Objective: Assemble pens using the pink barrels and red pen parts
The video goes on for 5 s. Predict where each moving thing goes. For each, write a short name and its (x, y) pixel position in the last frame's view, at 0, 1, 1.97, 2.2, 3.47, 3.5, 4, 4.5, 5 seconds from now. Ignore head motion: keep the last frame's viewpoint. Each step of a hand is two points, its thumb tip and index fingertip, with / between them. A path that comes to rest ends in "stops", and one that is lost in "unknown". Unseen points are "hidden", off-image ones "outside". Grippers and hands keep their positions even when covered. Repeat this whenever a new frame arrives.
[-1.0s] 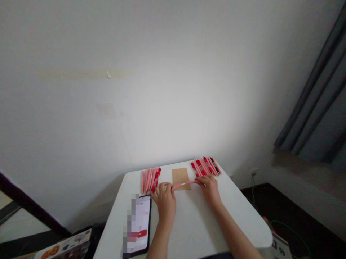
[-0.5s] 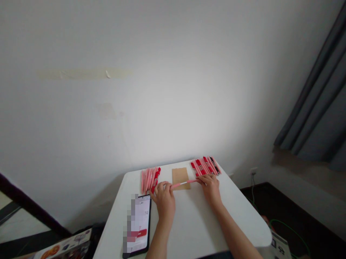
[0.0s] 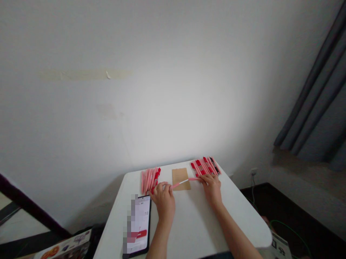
pink pen barrel: (195, 179) (195, 179) (192, 183) (189, 184) (193, 181) stops
thin white pen refill: (183, 182) (183, 182) (184, 185) (183, 185) (180, 185) (179, 185) (174, 184) (169, 185) (168, 184)
left hand: (170, 187)/(172, 187) (169, 187)/(170, 186) (174, 190)/(175, 187) (179, 192)/(180, 188) (175, 190)/(177, 188) (175, 189)/(176, 188) (171, 188)/(172, 189) (168, 191)/(168, 189) (168, 191)/(168, 189)
right hand: (201, 176)/(198, 177) (201, 176)/(198, 176) (196, 180)/(194, 179) (195, 181)/(193, 180) (198, 178)/(196, 178) stops

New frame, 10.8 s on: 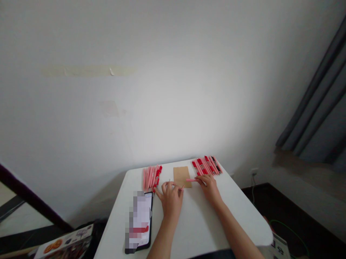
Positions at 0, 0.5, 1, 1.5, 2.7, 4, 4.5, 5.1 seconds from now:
pink pen barrel: (192, 180) (191, 182) (191, 183) stops

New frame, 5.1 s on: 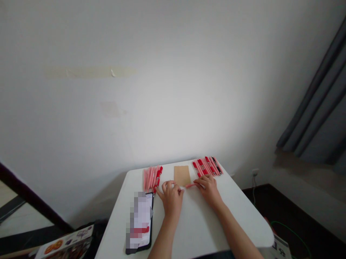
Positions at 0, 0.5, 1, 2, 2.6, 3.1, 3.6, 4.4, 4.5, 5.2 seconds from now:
thin white pen refill: (170, 183) (170, 183) (170, 183) (184, 184) (187, 186) (187, 183) (188, 181) (187, 183) (187, 183) (189, 181)
left hand: (182, 191)/(181, 192) (174, 189)/(175, 187) (169, 190)/(169, 189) (180, 189)/(179, 188) (181, 190)/(181, 189) (177, 188)/(177, 187) (172, 187)/(170, 188) (178, 188)/(177, 185) (178, 188)/(178, 186) (175, 189)/(175, 190)

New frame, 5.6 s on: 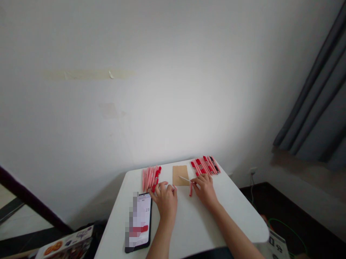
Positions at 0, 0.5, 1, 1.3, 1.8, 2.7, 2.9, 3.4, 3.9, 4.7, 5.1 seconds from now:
left hand: (174, 188)/(173, 190) (174, 189)/(173, 190) (173, 188)/(173, 188) (174, 188)/(172, 183) (174, 196)/(171, 186) (175, 196)/(171, 187) (175, 196)/(171, 188) (174, 196)/(172, 188) (173, 192)/(173, 189) (173, 187)/(174, 188) (178, 187)/(178, 187)
right hand: (194, 182)/(191, 182) (186, 190)/(184, 190) (184, 192)/(183, 193) (191, 184)/(188, 183) (199, 188)/(192, 181) (193, 186)/(188, 184) (183, 190)/(182, 187) (181, 189)/(180, 189) (189, 181)/(188, 182) (192, 180)/(188, 174) (192, 180)/(189, 177)

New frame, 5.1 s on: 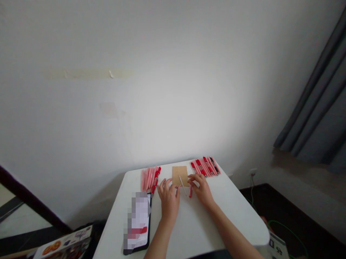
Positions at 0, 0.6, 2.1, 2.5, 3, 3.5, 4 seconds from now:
pink pen barrel: (191, 191) (191, 191) (191, 191) (191, 191) (190, 192) (191, 181) (188, 184)
right hand: (192, 180)/(189, 177) (187, 184)/(188, 184) (186, 185)/(186, 187) (193, 183)/(187, 179) (193, 187)/(187, 187) (195, 181)/(192, 181) (192, 183)/(189, 183)

